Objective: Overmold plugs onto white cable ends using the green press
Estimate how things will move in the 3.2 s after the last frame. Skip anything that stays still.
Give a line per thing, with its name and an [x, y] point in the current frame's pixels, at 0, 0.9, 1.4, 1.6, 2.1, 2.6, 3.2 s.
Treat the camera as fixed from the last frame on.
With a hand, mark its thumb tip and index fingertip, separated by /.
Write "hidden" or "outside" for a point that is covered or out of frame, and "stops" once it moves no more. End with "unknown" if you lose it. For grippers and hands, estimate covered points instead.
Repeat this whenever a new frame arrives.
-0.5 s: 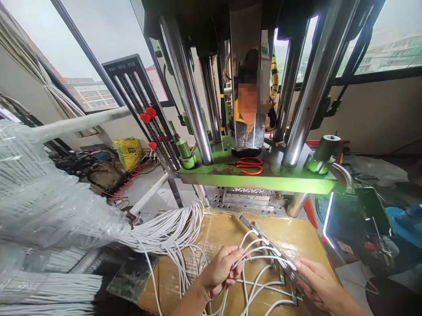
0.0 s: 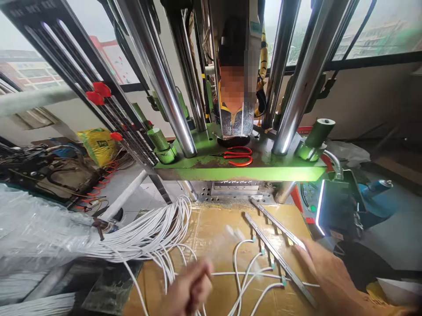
long steel jig bar: [278, 225] [281, 233] [281, 233] [281, 233] [281, 233] hidden hidden
long steel jig bar: [278, 257] [272, 247] [243, 192] [240, 182] hidden hidden hidden
bunch of white cables with green connectors: [248, 281] [242, 286] [235, 238] [234, 218] [232, 218] stops
left hand: [204, 258]/[208, 272] [247, 249]/[238, 213] [229, 197]/[222, 184] [229, 179]/[225, 180] [229, 184]/[223, 185] [233, 185]/[229, 185] [224, 189]/[228, 185]
right hand: [296, 244]/[297, 250] [286, 279]/[278, 250] [258, 203]/[256, 191] [250, 180]/[250, 177] [247, 179]/[247, 173] [242, 187]/[241, 184] [253, 187]/[244, 182]

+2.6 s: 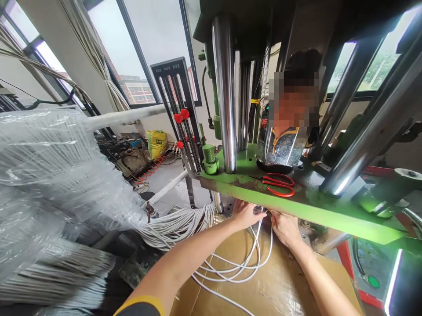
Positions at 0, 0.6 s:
left hand: [262, 212]/[257, 210] [251, 212]/[257, 210]
right hand: [272, 216]/[271, 212] [285, 221]/[274, 211]

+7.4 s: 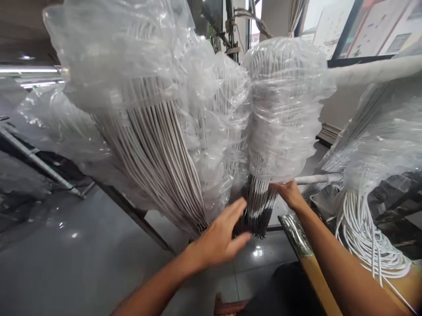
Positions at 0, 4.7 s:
large plastic-wrapped white cable bundle: [277, 145] [370, 263]
left hand: [248, 233]/[248, 204] outside/[348, 275]
right hand: [270, 183]/[269, 179] outside

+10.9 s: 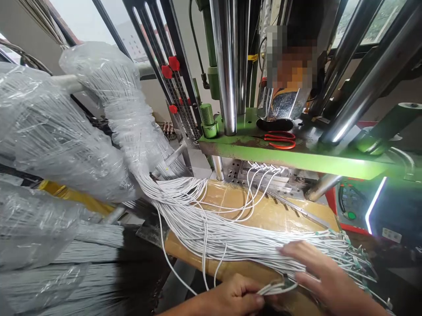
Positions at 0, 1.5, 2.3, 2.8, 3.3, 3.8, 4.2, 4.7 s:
long steel jig bar: [302, 212] hidden [281, 226] stops
bunch of white cables with green connectors: [267, 289] [261, 254] [250, 246] [244, 256] [244, 254] [241, 251] [242, 249] [243, 245]
left hand: [271, 298]/[278, 308] [270, 254]/[283, 254] [266, 226]/[267, 232] [269, 236]/[277, 236] [268, 228]/[274, 226] [263, 221]/[263, 218] [266, 223]/[270, 225] [268, 219]/[271, 222]

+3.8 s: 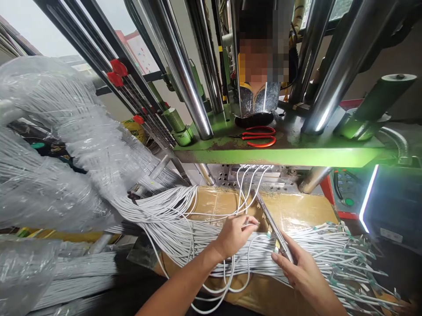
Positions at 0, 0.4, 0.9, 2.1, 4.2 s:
bunch of white cables with green connectors: [236, 263] [238, 259] [238, 255] [237, 250] [244, 244]
left hand: [255, 226]/[256, 223] [259, 227]/[264, 228] [261, 223]/[265, 225] [254, 213]/[260, 213] [250, 183]/[253, 186]
right hand: [272, 249]/[273, 229] [271, 250]/[271, 229] [272, 250]/[271, 227] [272, 250]/[270, 230] [277, 179]/[281, 173]

